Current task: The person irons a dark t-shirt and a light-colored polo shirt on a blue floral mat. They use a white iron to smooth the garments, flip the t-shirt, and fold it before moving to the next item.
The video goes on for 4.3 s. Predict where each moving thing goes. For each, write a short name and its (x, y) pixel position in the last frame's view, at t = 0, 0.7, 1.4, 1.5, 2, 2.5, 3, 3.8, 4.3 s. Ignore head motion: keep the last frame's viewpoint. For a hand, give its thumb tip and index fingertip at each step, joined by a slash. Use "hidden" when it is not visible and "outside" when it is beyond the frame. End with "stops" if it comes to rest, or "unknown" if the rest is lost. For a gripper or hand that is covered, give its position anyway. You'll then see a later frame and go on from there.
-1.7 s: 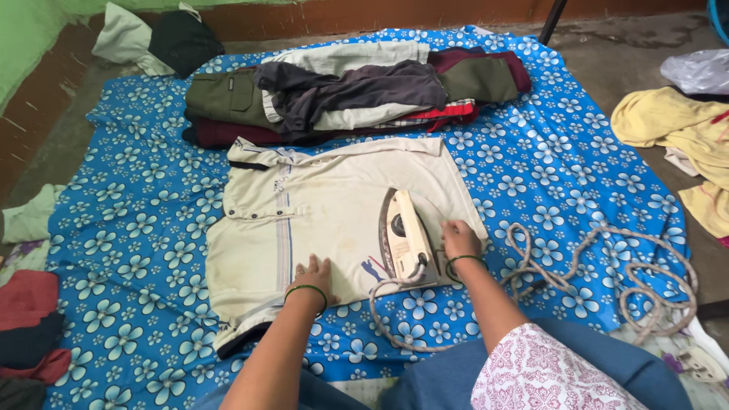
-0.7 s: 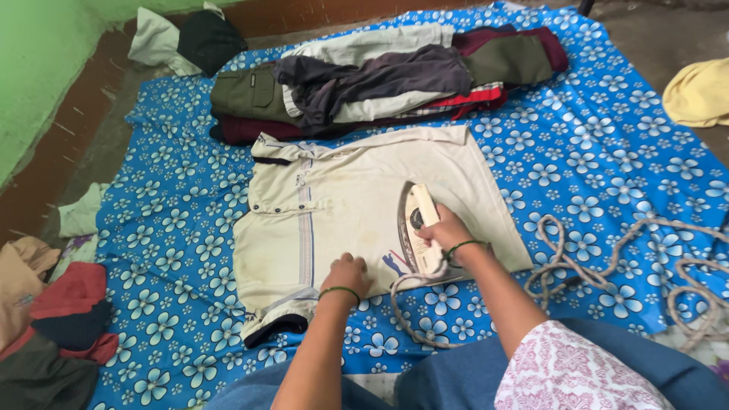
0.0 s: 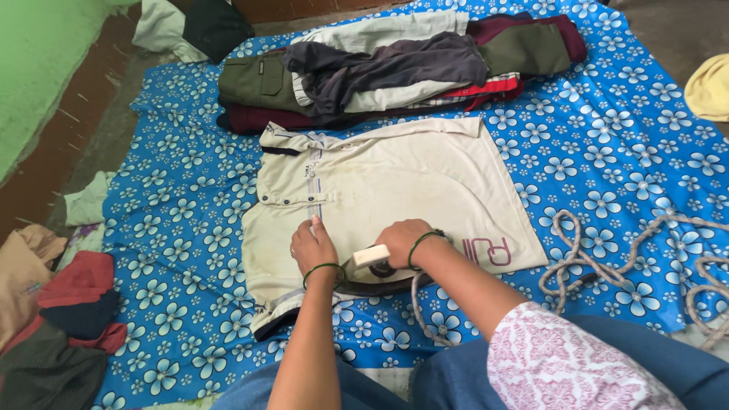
white corded iron: (382, 268) (396, 259) (467, 232) (470, 227) (481, 201) (425, 237) (400, 234) (392, 251) (388, 224)
cream polo shirt: (378, 211) (378, 211) (372, 214) (373, 211) (381, 231) (374, 231) (368, 241) (357, 231) (357, 231)
left hand: (316, 220)/(312, 222) (315, 220)/(311, 226) (359, 297)/(359, 284) (357, 290)/(362, 283) (357, 306)/(350, 301) (330, 239)/(315, 224) (271, 207)/(249, 211) (354, 232)/(351, 206) (355, 229)/(350, 203)
right hand: (393, 258)/(382, 256) (404, 251)/(397, 248) (487, 219)/(477, 212) (489, 215)/(479, 207) (484, 203)/(495, 186) (419, 229)/(430, 219) (385, 221)/(398, 212) (378, 243)/(396, 230) (374, 211)/(394, 200)

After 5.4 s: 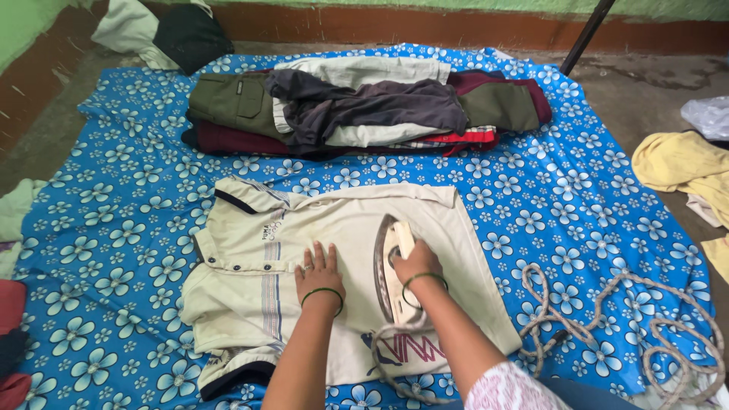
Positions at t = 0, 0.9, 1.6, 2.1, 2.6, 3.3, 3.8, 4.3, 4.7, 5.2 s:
white corded iron: (402, 269) (416, 251) (413, 278) (418, 268) (421, 267) (433, 252) (422, 268) (432, 242) (441, 260) (449, 249)
left hand: (338, 275)/(331, 243) (360, 278)/(338, 253) (369, 319)/(346, 266) (370, 339)/(347, 272) (379, 347)/(347, 270) (373, 279)/(350, 250) (373, 284)/(351, 254) (374, 283)/(353, 252) (376, 293)/(351, 258) (383, 353)/(357, 261)
right hand: (393, 259)/(412, 250) (408, 241)/(425, 234) (403, 266)/(421, 264) (406, 256)/(413, 256) (408, 254)/(415, 256) (423, 236)/(429, 239) (417, 255)/(421, 260) (425, 223)/(430, 229) (434, 245)/(438, 250) (442, 236)/(446, 235)

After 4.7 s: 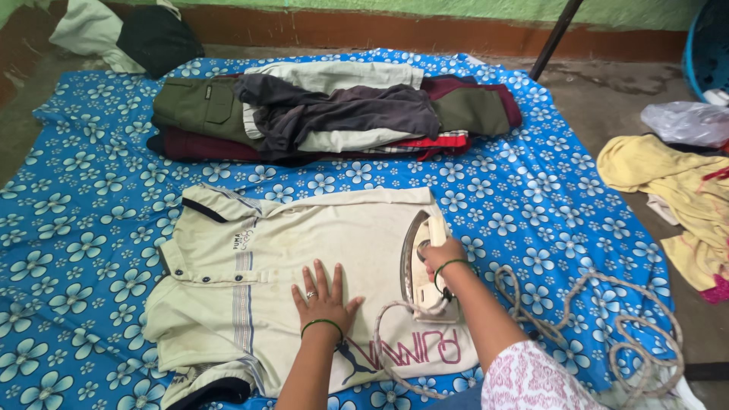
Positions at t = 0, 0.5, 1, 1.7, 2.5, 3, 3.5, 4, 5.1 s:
white corded iron: (428, 263) (436, 252) (427, 269) (414, 220) (386, 250) (376, 225) (402, 225) (420, 229) (437, 246)
left hand: (363, 299)/(337, 263) (371, 360)/(343, 267) (372, 363)/(346, 269) (375, 361)/(348, 269) (367, 362)/(347, 269) stops
right hand: (420, 249)/(425, 253) (429, 239)/(433, 238) (420, 258)/(425, 258) (402, 206)/(407, 206) (377, 239)/(380, 241) (363, 210)/(369, 212) (392, 210)/(397, 213) (409, 217)/(415, 221) (428, 230)/(433, 236)

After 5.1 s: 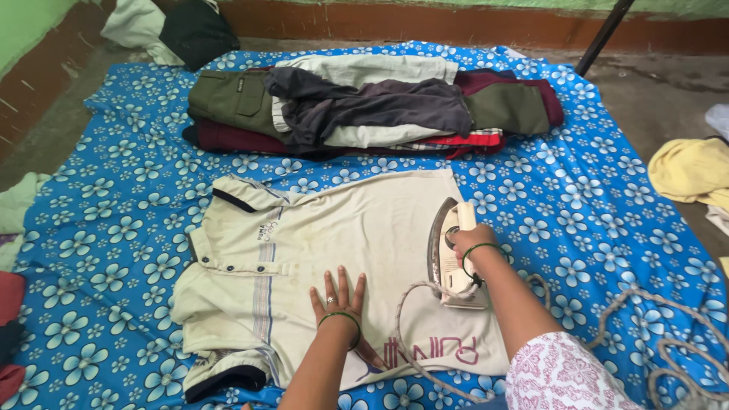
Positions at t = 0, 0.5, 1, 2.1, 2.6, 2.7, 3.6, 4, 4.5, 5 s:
white corded iron: (458, 253) (461, 213) (476, 269) (445, 285) (428, 227) (424, 226) (396, 225) (387, 270) (377, 233) (431, 251)
left hand: (379, 372)/(360, 272) (387, 373)/(366, 272) (384, 376)/(364, 275) (377, 349)/(363, 269) (351, 273)/(323, 243) (350, 273)/(323, 243) (347, 271)/(325, 244) (333, 280)/(323, 249) stops
right hand: (448, 235)/(454, 242) (452, 199)/(458, 205) (471, 256)/(476, 264) (432, 254)/(441, 269) (417, 198)/(425, 214) (412, 202)/(422, 215) (382, 199)/(393, 212) (374, 247)/(384, 259) (364, 207)/(375, 220) (422, 223)/(431, 237)

